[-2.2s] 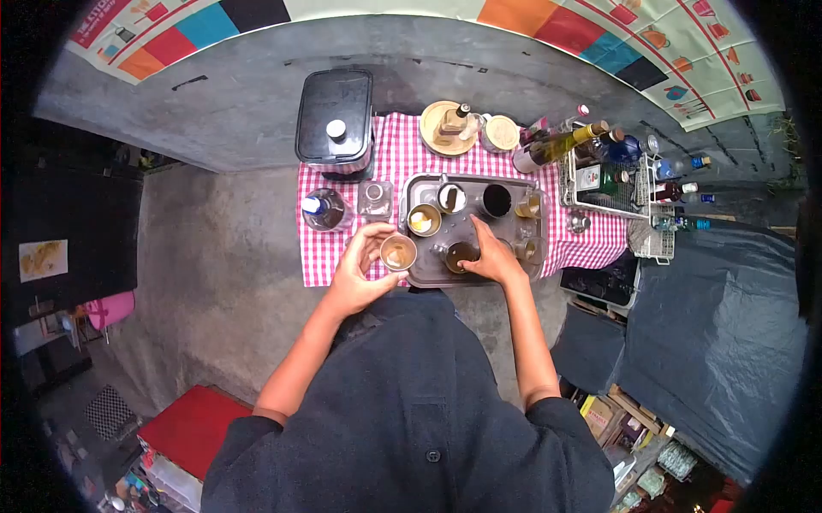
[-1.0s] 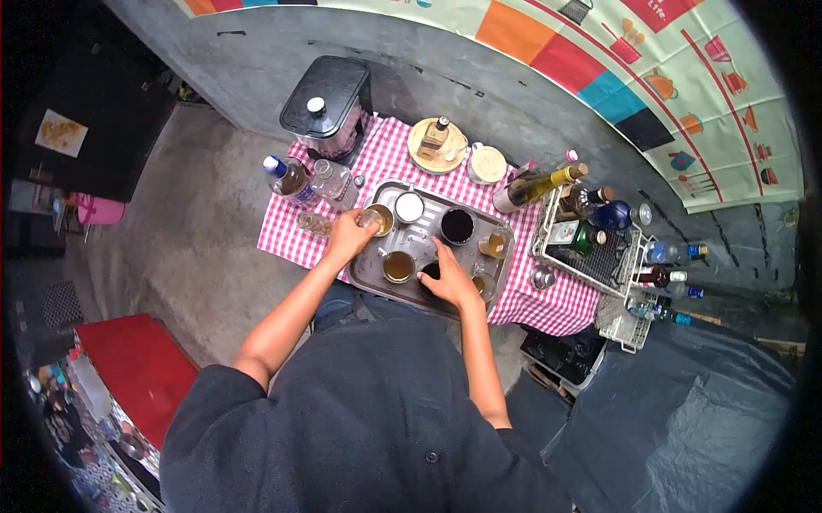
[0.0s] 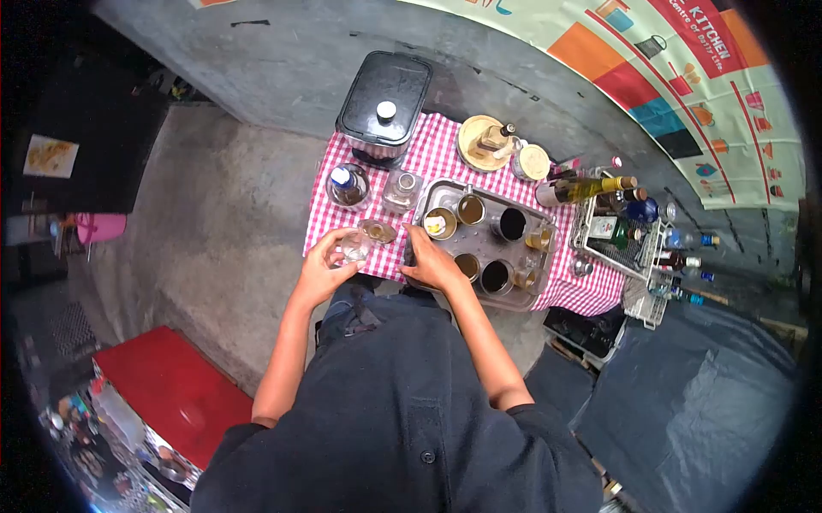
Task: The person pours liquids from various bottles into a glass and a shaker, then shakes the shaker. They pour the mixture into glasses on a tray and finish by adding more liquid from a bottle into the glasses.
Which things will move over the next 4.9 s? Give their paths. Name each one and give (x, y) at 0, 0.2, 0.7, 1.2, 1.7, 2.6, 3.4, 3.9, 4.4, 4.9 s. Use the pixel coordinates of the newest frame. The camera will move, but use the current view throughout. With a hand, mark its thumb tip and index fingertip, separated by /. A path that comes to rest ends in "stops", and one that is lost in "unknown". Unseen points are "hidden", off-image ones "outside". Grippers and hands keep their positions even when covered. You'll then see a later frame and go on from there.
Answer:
clear shot glass: (352, 248) (332, 242) (311, 231) (304, 223) (319, 228) (496, 263) (562, 275) (577, 275) (586, 285) (575, 278)
small flat glass liquor bottle: (378, 231) (378, 231) (376, 232) (378, 230) (395, 241) (567, 264) (627, 271) (640, 281) (641, 277) (642, 273)
left hand: (359, 266)/(356, 232) (339, 260)/(338, 227) (313, 250)/(315, 219) (308, 244)/(310, 213) (321, 249)/(326, 216) (492, 291)/(509, 248) (557, 300)/(572, 260) (570, 300)/(586, 260) (577, 308)/(597, 270) (566, 304)/(589, 259)
right hand: (401, 268)/(408, 224) (390, 260)/(400, 218) (382, 250)/(389, 218) (377, 243)/(387, 212) (388, 258)/(394, 238) (552, 269)/(572, 237) (617, 263)/(627, 245) (630, 273)/(643, 254) unknown

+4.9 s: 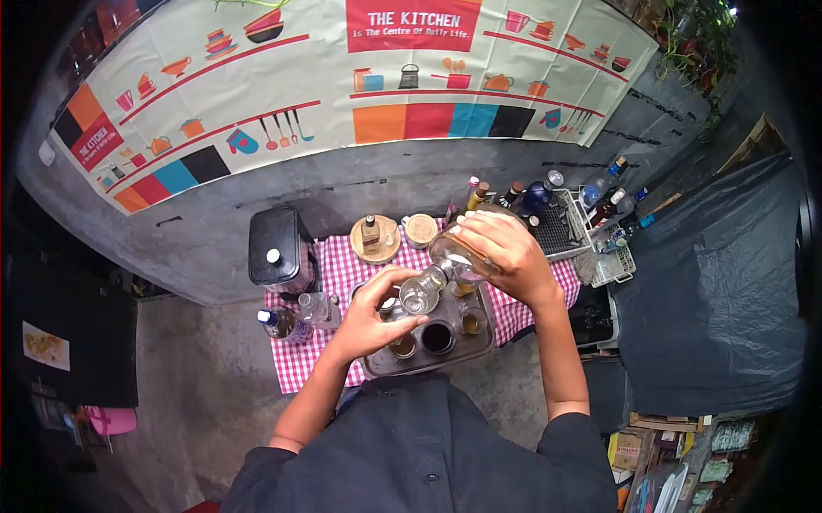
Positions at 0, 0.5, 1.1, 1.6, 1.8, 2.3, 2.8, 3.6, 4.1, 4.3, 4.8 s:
clear shot glass: (417, 296) (379, 305) (363, 310) (359, 310) (358, 311) (361, 316) (345, 321) (257, 355) (247, 364) (244, 368) (255, 362)
small flat glass liquor bottle: (462, 254) (418, 257) (399, 261) (396, 253) (394, 257) (389, 268) (365, 282) (329, 343) (318, 353) stops
left hand: (425, 320)/(420, 276) (381, 334)/(377, 284) (363, 337)/(361, 288) (360, 333)/(357, 290) (359, 336)/(356, 292) (358, 342)/(356, 294) (342, 348)/(339, 301) (259, 372)/(251, 340) unknown
right hand: (473, 257)/(459, 232) (436, 262)/(419, 234) (428, 265)/(403, 237) (427, 257)/(397, 229) unknown

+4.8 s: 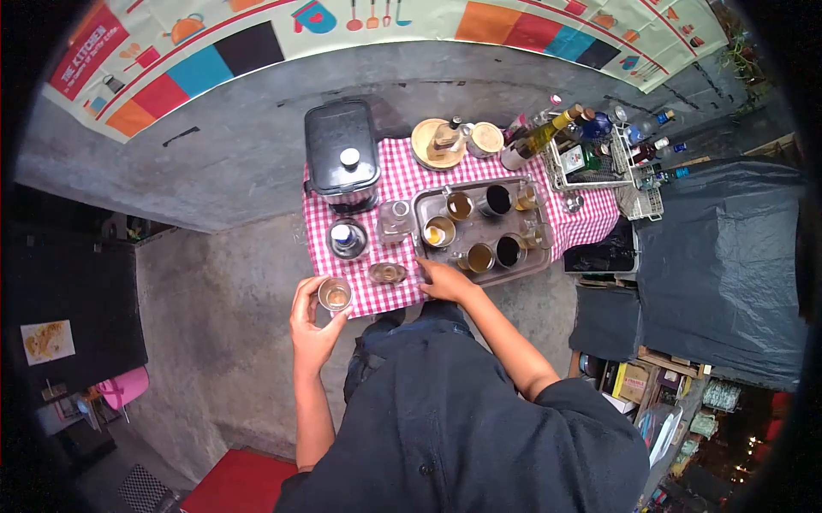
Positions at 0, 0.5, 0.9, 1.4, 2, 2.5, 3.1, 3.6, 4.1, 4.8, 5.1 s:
clear shot glass: (335, 295) (436, 263) (445, 250) (440, 240) (439, 255) (438, 267) stops
steel cocktail shaker lid: (573, 203) (573, 203) (573, 203) (573, 203) (573, 203) (573, 203) (573, 203) (573, 203) (574, 201) (572, 207) (582, 224)
left hand: (347, 310)/(326, 276) (446, 278)/(429, 245) (457, 257)/(438, 238) (451, 243)/(423, 227) (454, 260)/(429, 252) (446, 275)/(428, 264) (441, 285)/(422, 272) (420, 331)/(408, 328) (441, 321)/(434, 322) (464, 291)/(450, 287) (441, 254)/(415, 243)
right hand: (420, 287)/(419, 260) (511, 257)/(507, 209) (511, 274)/(494, 228) (510, 269)/(495, 228) (509, 265)/(498, 222) (511, 262)/(500, 219) (520, 241)/(512, 207) (573, 235)/(575, 217) (568, 213)/(573, 191) (566, 216)/(571, 198) (573, 233)/(578, 219)

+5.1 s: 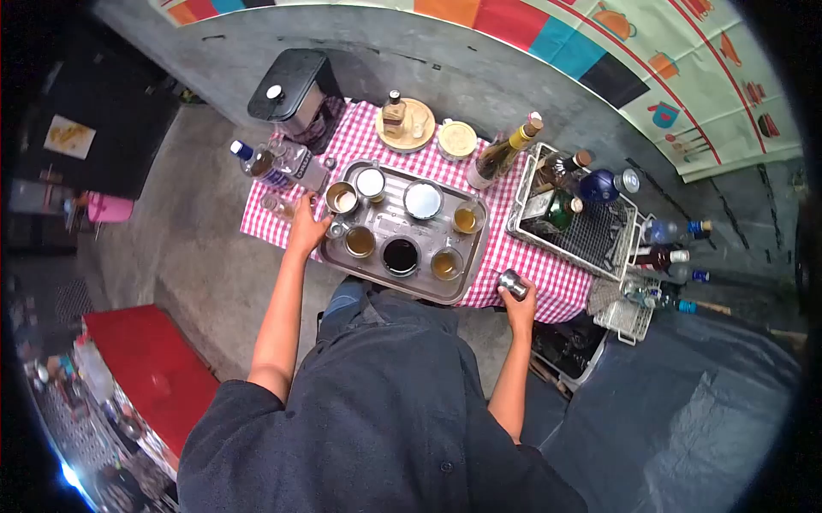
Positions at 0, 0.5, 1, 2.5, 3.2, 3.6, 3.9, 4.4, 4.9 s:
steel cocktail shaker cup: (342, 199) (344, 198) (339, 193) (440, 250) (401, 232) (378, 211) (345, 221) (299, 215) (278, 205)
steel cocktail shaker lid: (514, 283) (482, 304) (466, 313) (479, 243) (441, 213) (428, 192) (378, 203) (322, 188) (303, 176)
left hand: (330, 218)/(314, 195) (352, 215)/(333, 179) (345, 211)/(336, 175) (452, 285)/(464, 205) (420, 272)/(422, 182) (406, 251)/(371, 152) (354, 273)/(383, 171) (300, 265)/(363, 177) (276, 248)/(344, 177)
right hand: (499, 287)/(520, 278) (467, 303)/(493, 300) (453, 309)/(483, 310) (452, 281)/(502, 204) (420, 265)/(453, 181) (379, 233)/(429, 157) (341, 255)/(370, 169) (286, 256)/(313, 151) (266, 239)/(294, 142)

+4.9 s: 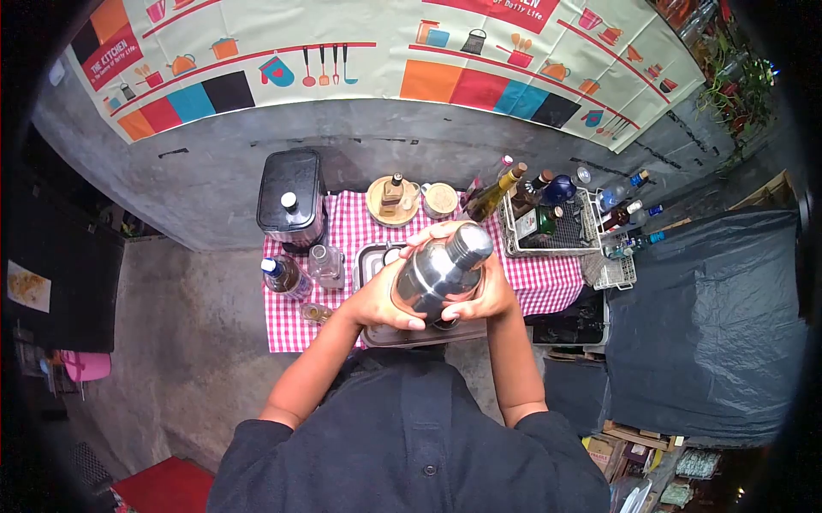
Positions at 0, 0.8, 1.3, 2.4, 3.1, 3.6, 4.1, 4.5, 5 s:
steel cocktail shaker cup: (416, 294) (463, 286) (521, 271) (514, 265) (481, 268) (534, 275) (553, 270) (536, 266) (498, 300)
steel cocktail shaker lid: (456, 259) (503, 252) (553, 247) (544, 236) (477, 229) (529, 238) (550, 234) (528, 223) (484, 257)
left hand: (423, 331)/(439, 256) (472, 322)/(471, 247) (534, 298)/(520, 225) (535, 294)/(508, 222) (499, 290)/(464, 232) (555, 263)/(531, 221) (571, 264)/(541, 214) (556, 241)/(529, 211) (511, 287)/(502, 242)
right hand: (440, 321)/(432, 236) (500, 311)/(484, 232) (541, 287)/(542, 226) (536, 277)/(525, 221) (480, 298)/(482, 229) (504, 298)/(529, 237) (525, 293)/(540, 233) (500, 278)/(543, 229) (465, 320)/(494, 258)

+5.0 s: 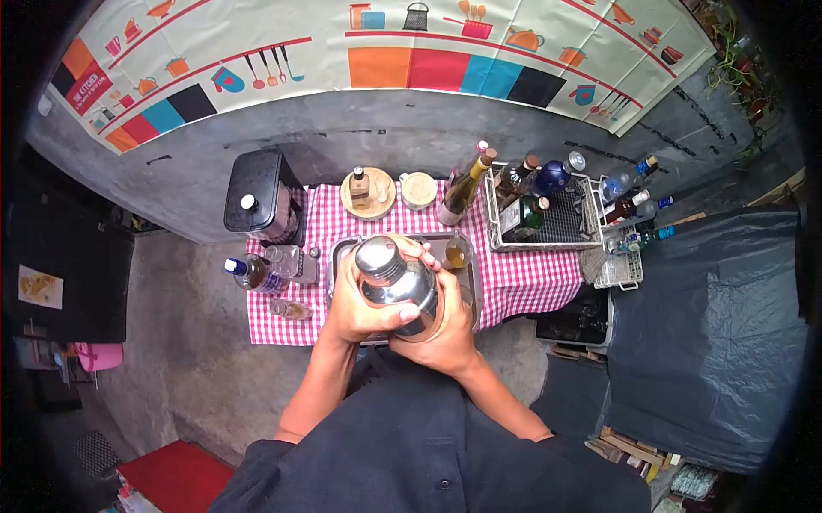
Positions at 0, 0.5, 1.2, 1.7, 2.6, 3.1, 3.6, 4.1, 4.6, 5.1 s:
steel cocktail shaker cup: (415, 317) (341, 356) (443, 317) (515, 320) (531, 278) (463, 290) (444, 277) (463, 277) (481, 284) (519, 287)
steel cocktail shaker lid: (385, 271) (308, 318) (428, 274) (525, 272) (517, 239) (466, 237) (459, 228) (473, 246) (506, 251) (552, 252)
left hand: (414, 309)/(415, 251) (308, 372)/(341, 321) (458, 303)/(449, 257) (539, 313)/(540, 273) (551, 242)/(526, 194) (484, 277)/(450, 230) (447, 270)/(413, 218) (456, 310)/(441, 237) (480, 316)/(479, 258) (495, 310)/(501, 259)
right hand: (388, 334)/(425, 265) (325, 385)/(334, 306) (393, 345)/(438, 275) (478, 347)/(494, 276) (499, 311)/(504, 251) (482, 312)/(496, 219) (462, 265)/(468, 210) (439, 285)/(485, 219) (511, 253)/(507, 242) (526, 282)/(563, 237)

